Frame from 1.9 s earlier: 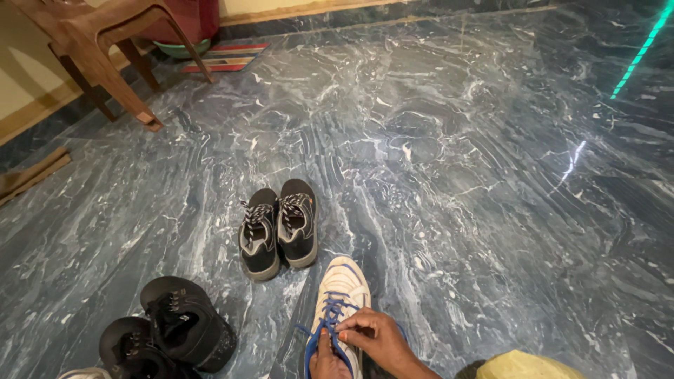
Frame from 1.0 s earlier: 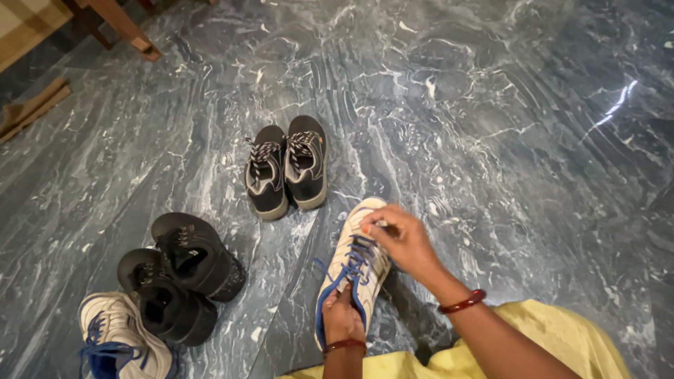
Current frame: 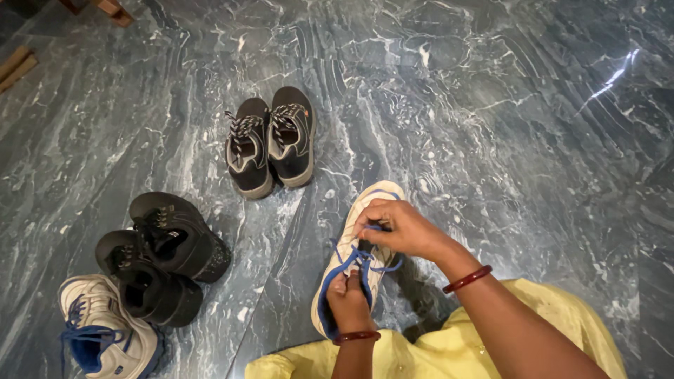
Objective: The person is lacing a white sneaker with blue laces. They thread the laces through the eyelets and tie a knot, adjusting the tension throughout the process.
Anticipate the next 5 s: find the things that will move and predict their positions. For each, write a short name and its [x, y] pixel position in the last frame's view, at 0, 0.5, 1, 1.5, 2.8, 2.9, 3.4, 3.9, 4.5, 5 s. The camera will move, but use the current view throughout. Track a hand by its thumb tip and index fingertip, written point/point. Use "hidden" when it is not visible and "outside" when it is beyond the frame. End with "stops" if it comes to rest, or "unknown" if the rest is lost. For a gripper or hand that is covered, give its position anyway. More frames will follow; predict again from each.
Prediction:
white sneaker with blue trim: [357, 259] [367, 271] [367, 268] [369, 269] [370, 261] [369, 261] [369, 259] [367, 259] [368, 253] [366, 247]
blue shoelace: [361, 253] [378, 263] [372, 261] [376, 267] [374, 262] [374, 261] [373, 260] [371, 258] [374, 248] [372, 240]
left hand: [354, 269]/[358, 281] [360, 277]/[362, 286] [359, 269]/[368, 269] [362, 269]/[365, 264] [358, 264]/[358, 259] [358, 264]/[361, 259] [361, 260]/[367, 255] [356, 259]/[358, 250] [350, 262]/[350, 248] [347, 258]/[347, 245]
right hand: [364, 237]/[359, 231] [369, 239]/[361, 236] [363, 247]/[356, 243] [370, 251]/[363, 250] [361, 246]/[358, 246] [362, 246]/[359, 246] [362, 245]/[359, 245] [362, 245]/[360, 245] [358, 245]/[357, 246] [352, 239]/[352, 236]

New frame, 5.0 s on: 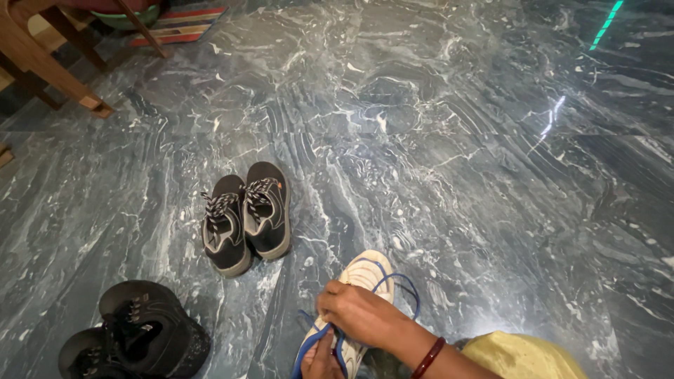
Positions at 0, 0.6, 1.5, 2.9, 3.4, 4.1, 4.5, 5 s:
white sneaker with blue trim: [347, 320] [335, 324] [337, 325] [327, 334] stops
blue shoelace: [349, 316] [329, 309] [312, 318] [310, 323] [320, 315] stops
left hand: [331, 332]/[330, 317] [320, 324]/[326, 315] [308, 348]/[310, 348] [294, 343]/[300, 360] [305, 350]/[315, 359] [302, 341]/[287, 373] [315, 357]/[307, 371] [299, 354]/[307, 367]
right hand: [328, 317]/[328, 314] [330, 311]/[337, 304] [316, 313]/[318, 301] [311, 324]/[311, 307] [322, 281]/[312, 294] [317, 298]/[308, 303] [319, 300]/[307, 298] [325, 297]/[309, 302]

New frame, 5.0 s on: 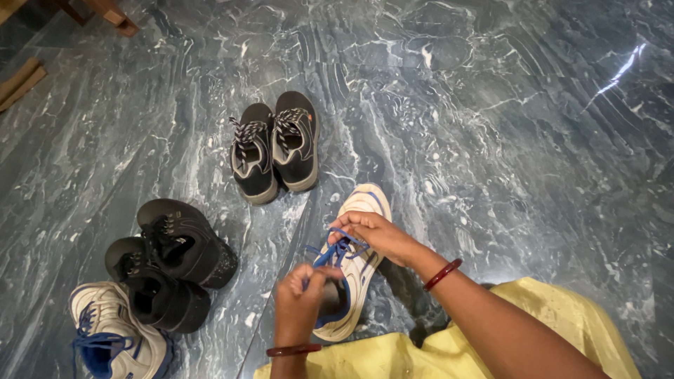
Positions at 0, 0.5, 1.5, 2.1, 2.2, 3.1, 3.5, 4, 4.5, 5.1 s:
white sneaker with blue trim: [353, 260] [352, 260] [341, 270] [343, 277] [345, 275] [343, 271] [341, 272] [342, 272] [342, 271] [335, 278]
blue shoelace: [341, 245] [339, 247] [333, 253] [332, 262] [337, 258] [340, 259] [339, 259] [340, 258] [340, 256] [348, 249]
left hand: [321, 274]/[328, 286] [352, 319]/[327, 341] [277, 278]/[292, 265] [312, 283]/[315, 272] [336, 282]/[339, 276] [345, 284]/[341, 282] [346, 284]/[343, 282] [345, 283]/[345, 282] [343, 279]/[341, 275] [338, 284]/[338, 280]
right hand: [349, 226]/[333, 229] [349, 229]/[334, 231] [365, 253]/[366, 249] [341, 292]/[350, 275] [350, 286]/[354, 269] [365, 280]/[363, 270] [364, 281]/[362, 271] [365, 283]/[363, 272] [368, 271]/[361, 269] [419, 233]/[413, 236]

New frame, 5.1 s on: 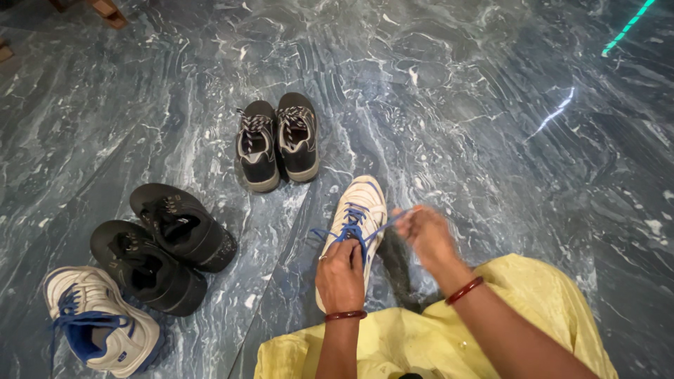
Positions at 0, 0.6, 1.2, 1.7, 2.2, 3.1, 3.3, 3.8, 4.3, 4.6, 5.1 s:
white sneaker with blue trim: [353, 242] [355, 241] [354, 241] [383, 249] [392, 267] [362, 237] [362, 235] [361, 235] [354, 230] [356, 228] [352, 232]
blue shoelace: [353, 227] [351, 225] [350, 225] [375, 237] [376, 246] [358, 223] [354, 221] [353, 223] [350, 215] [351, 212] [351, 218]
left hand: [356, 247]/[355, 244] [312, 235]/[313, 232] [271, 213]/[282, 213] [310, 187]/[320, 182] [364, 198]/[373, 194] [341, 247]/[334, 234] [335, 241]/[329, 234] [341, 240]/[324, 233] [343, 238]/[318, 227] [293, 220]/[257, 215] [324, 239]/[339, 237]
right hand: [416, 213]/[412, 215] [365, 241]/[364, 236] [437, 185]/[436, 193] [461, 143]/[455, 160] [380, 192]/[373, 202] [427, 182]/[430, 190] [454, 170]/[460, 174] [362, 243]/[364, 236] [378, 231]/[378, 234] [377, 224]/[377, 229] [377, 206]/[372, 202]

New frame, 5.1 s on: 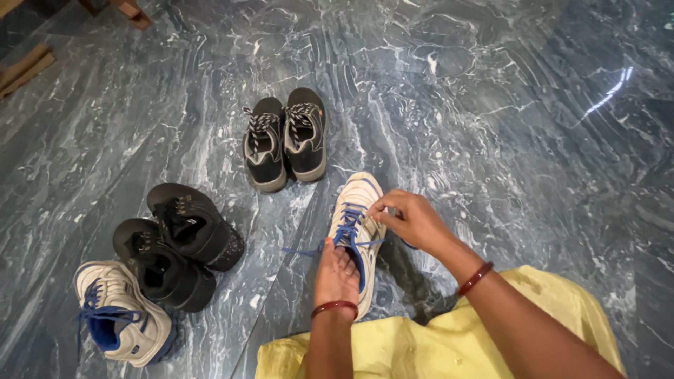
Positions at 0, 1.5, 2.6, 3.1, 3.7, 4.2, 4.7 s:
white sneaker with blue trim: [353, 240] [361, 236] [360, 232] [360, 232] [363, 229] [369, 233] [369, 233]
blue shoelace: [348, 228] [360, 227] [356, 227] [361, 222] [359, 231] stops
left hand: [326, 245]/[343, 243] [341, 237]/[356, 231] [339, 241]/[354, 233] [348, 238]/[356, 234] [368, 249]/[363, 228] [370, 251]/[369, 234] [346, 240]/[360, 233]
right hand: [375, 216]/[370, 211] [370, 227]/[370, 224] [352, 218]/[354, 215] [373, 247]/[371, 253] [364, 234]/[368, 231] [359, 218]/[364, 226] [366, 234]/[368, 234]

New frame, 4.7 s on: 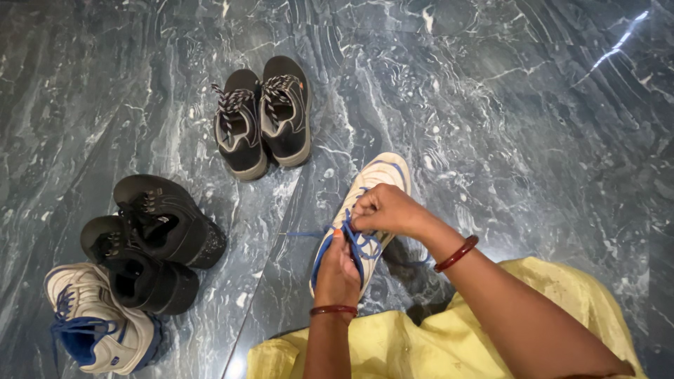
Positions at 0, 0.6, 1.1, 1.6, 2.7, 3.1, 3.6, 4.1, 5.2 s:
left hand: [336, 233]/[352, 223] [338, 232]/[353, 227] [334, 232]/[347, 228] [336, 232]/[352, 223] [352, 236]/[364, 238] [350, 246]/[351, 231] [333, 231]/[352, 229] [333, 230]/[354, 227] [339, 229]/[362, 231]
right hand: [358, 225]/[361, 224] [359, 222]/[364, 224] [363, 180]/[364, 189] [368, 221]/[368, 216] [368, 200]/[382, 211] [367, 192]/[368, 202] [369, 210]/[376, 208] [361, 226]/[378, 224] [375, 221]/[372, 224]

